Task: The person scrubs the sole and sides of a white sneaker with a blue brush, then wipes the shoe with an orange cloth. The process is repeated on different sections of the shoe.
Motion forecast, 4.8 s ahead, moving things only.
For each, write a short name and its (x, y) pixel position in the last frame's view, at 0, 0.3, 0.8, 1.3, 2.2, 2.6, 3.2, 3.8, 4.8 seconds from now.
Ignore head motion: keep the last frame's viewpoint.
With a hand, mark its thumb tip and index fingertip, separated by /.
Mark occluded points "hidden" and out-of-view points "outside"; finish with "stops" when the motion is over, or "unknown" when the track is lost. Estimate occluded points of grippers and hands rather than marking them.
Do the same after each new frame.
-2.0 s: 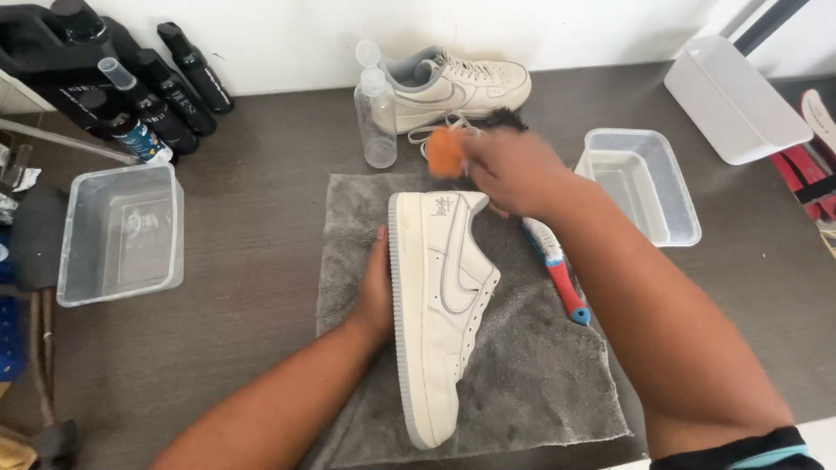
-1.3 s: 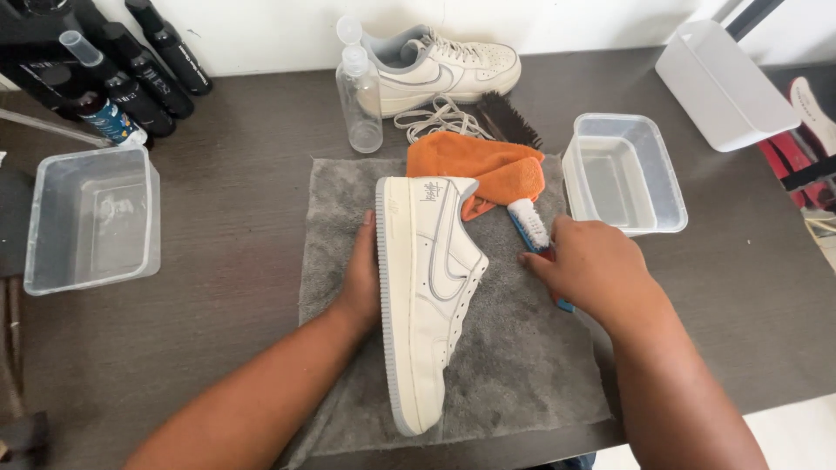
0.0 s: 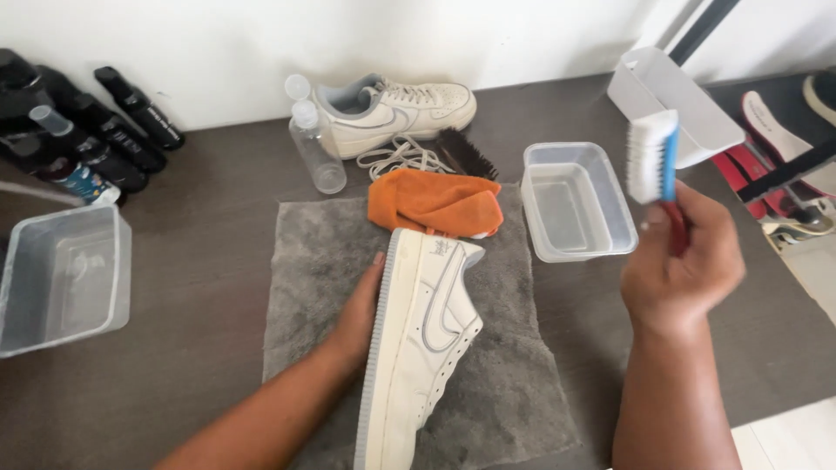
white sneaker without laces: (415, 350) (411, 349) (431, 370) (450, 397) (448, 392) (450, 394) (450, 396) (436, 406) (458, 397)
blue and red scrub brush: (665, 193) (625, 196) (587, 218) (505, 281) (490, 279) (489, 275) (496, 293) (473, 344) (525, 285)
left hand: (385, 253)/(432, 261) (381, 257)/(427, 275) (405, 277)/(440, 307) (432, 305)/(447, 337) (429, 306)/(449, 335) (433, 310)/(444, 339) (438, 315)/(457, 337) (441, 319)/(453, 340) (442, 325)/(462, 334)
right hand: (666, 214)/(676, 192) (635, 209)/(633, 187) (603, 226)/(591, 208) (521, 287)/(504, 269) (504, 280)/(467, 253) (485, 280)/(477, 261) (481, 275)/(494, 286) (450, 332)/(464, 329) (512, 265)/(522, 276)

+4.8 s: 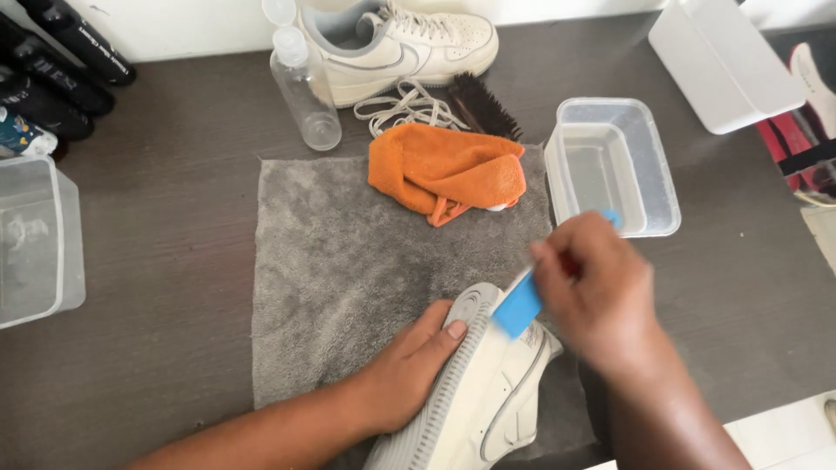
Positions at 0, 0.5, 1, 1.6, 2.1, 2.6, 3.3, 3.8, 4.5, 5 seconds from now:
white sneaker without laces: (473, 398) (437, 423) (470, 403) (441, 426) (484, 409) (475, 416) (482, 419) (472, 420) (442, 403) (452, 382)
blue and red scrub brush: (555, 274) (486, 375) (541, 295) (498, 388) (562, 289) (546, 341) (547, 327) (539, 357) (503, 367) (543, 293)
left hand: (458, 319)/(475, 323) (460, 320)/(472, 329) (460, 323)/(474, 325) (464, 335)/(480, 327) (461, 341)/(485, 330) (462, 347)/(489, 333) (467, 353)/(495, 332) (470, 355)/(494, 337) (466, 302)/(474, 312) (459, 299)/(465, 302)
right hand: (540, 249)/(552, 263) (452, 371)/(476, 362) (516, 272)/(534, 280) (458, 395)/(477, 373) (543, 263)/(561, 276) (524, 319)/(538, 326) (517, 307)/(540, 308) (499, 353)/(529, 346) (461, 367)/(490, 352) (518, 278)/(533, 278)

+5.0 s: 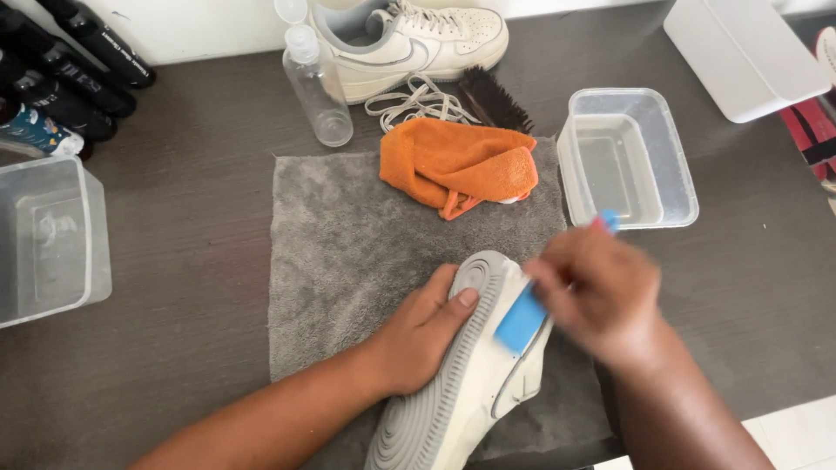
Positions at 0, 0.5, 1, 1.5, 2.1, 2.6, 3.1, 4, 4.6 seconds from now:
white sneaker without laces: (464, 372) (455, 377) (457, 371) (456, 377) (445, 386) (457, 380) (460, 382) (453, 383) (454, 387)
blue and red scrub brush: (555, 283) (548, 301) (510, 374) (564, 278) (484, 414) (543, 304) (542, 313) (488, 412) (544, 310)
left hand: (471, 289)/(476, 294) (468, 294)/(470, 302) (462, 296)/(468, 294) (459, 293)/(465, 291) (464, 303)/(468, 294) (465, 305)/(471, 286) (467, 308)/(473, 294) (464, 308)/(468, 300) (464, 300)/(468, 290)
right hand: (530, 268)/(545, 268) (522, 293)/(540, 288) (473, 393)/(493, 369) (548, 261)/(556, 264) (457, 449)/(463, 411) (520, 298)/(531, 278) (520, 309)/(528, 290) (455, 438)/(485, 437) (528, 290)/(538, 279)

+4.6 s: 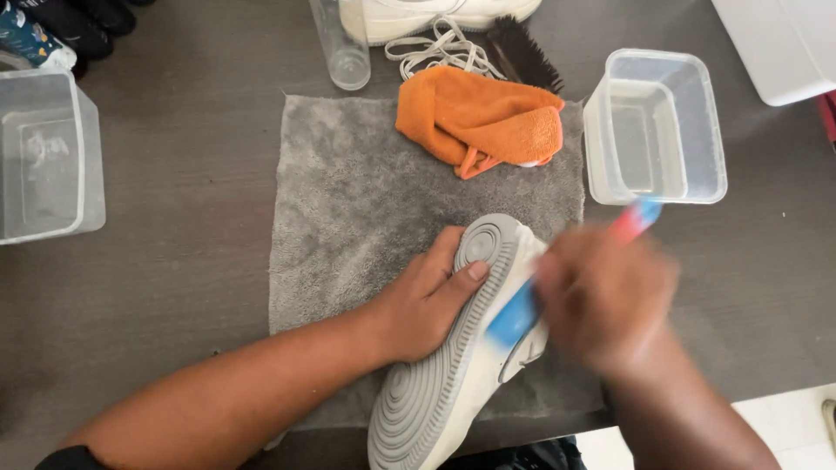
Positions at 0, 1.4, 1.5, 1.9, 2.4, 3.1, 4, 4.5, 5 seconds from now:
white sneaker without laces: (461, 350) (459, 349) (469, 349) (476, 343) (465, 339) (479, 340) (456, 339) (470, 331) (467, 329)
blue and red scrub brush: (564, 278) (529, 312) (586, 240) (587, 228) (534, 271) (587, 201) (512, 343) (552, 251) (559, 233)
right hand: (550, 256)/(561, 246) (517, 320)/(509, 319) (580, 213)/(576, 228) (574, 199)/(577, 211) (502, 272)/(517, 277) (568, 179)/(582, 189) (468, 356)/(490, 343) (529, 240)/(541, 239) (536, 220)/(550, 219)

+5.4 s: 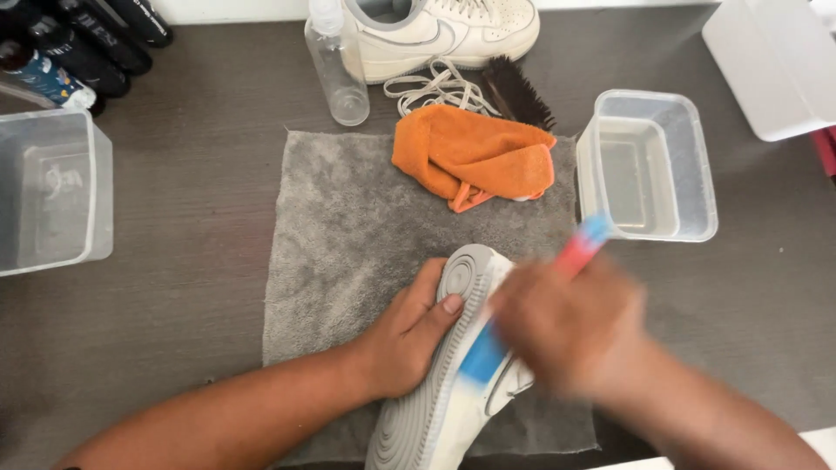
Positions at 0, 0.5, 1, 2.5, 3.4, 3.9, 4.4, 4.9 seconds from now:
blue and red scrub brush: (529, 307) (477, 402) (520, 309) (501, 337) (547, 273) (499, 380) (483, 418) (514, 326)
right hand: (513, 301)/(514, 318) (436, 423)/(454, 404) (491, 305)/(508, 306) (469, 341)/(493, 346) (518, 258)/(532, 264) (475, 402)/(466, 401) (460, 431)/(459, 437) (487, 328)/(500, 323)

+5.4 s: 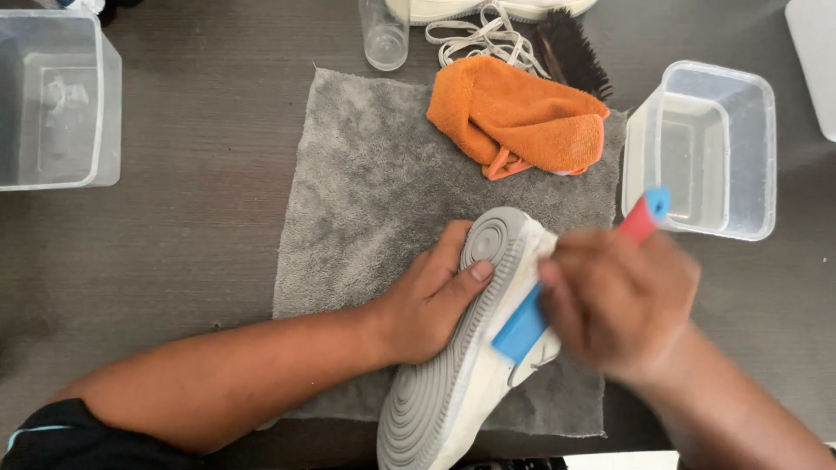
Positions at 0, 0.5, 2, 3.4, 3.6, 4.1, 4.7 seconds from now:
white sneaker without laces: (468, 343) (469, 341) (422, 223) (423, 221) (421, 225) (433, 231) (429, 248)
blue and red scrub brush: (579, 278) (502, 385) (531, 261) (509, 267) stops
orange cloth: (516, 115) (516, 115) (516, 115) (516, 115) (494, 101) (617, 34) (333, 71)
left hand: (486, 263)/(489, 250) (484, 262)/(489, 249) (358, 110)/(412, 98) (377, 85)/(416, 95) (365, 86)/(407, 87) (367, 117)/(425, 114) (389, 130)/(422, 143)
right hand: (547, 269)/(564, 273) (465, 404)/(469, 405) (537, 267)/(520, 264) (509, 183)/(519, 103) (508, 153)/(514, 110) (708, 65)/(702, 22) (459, 119)/(414, 63)

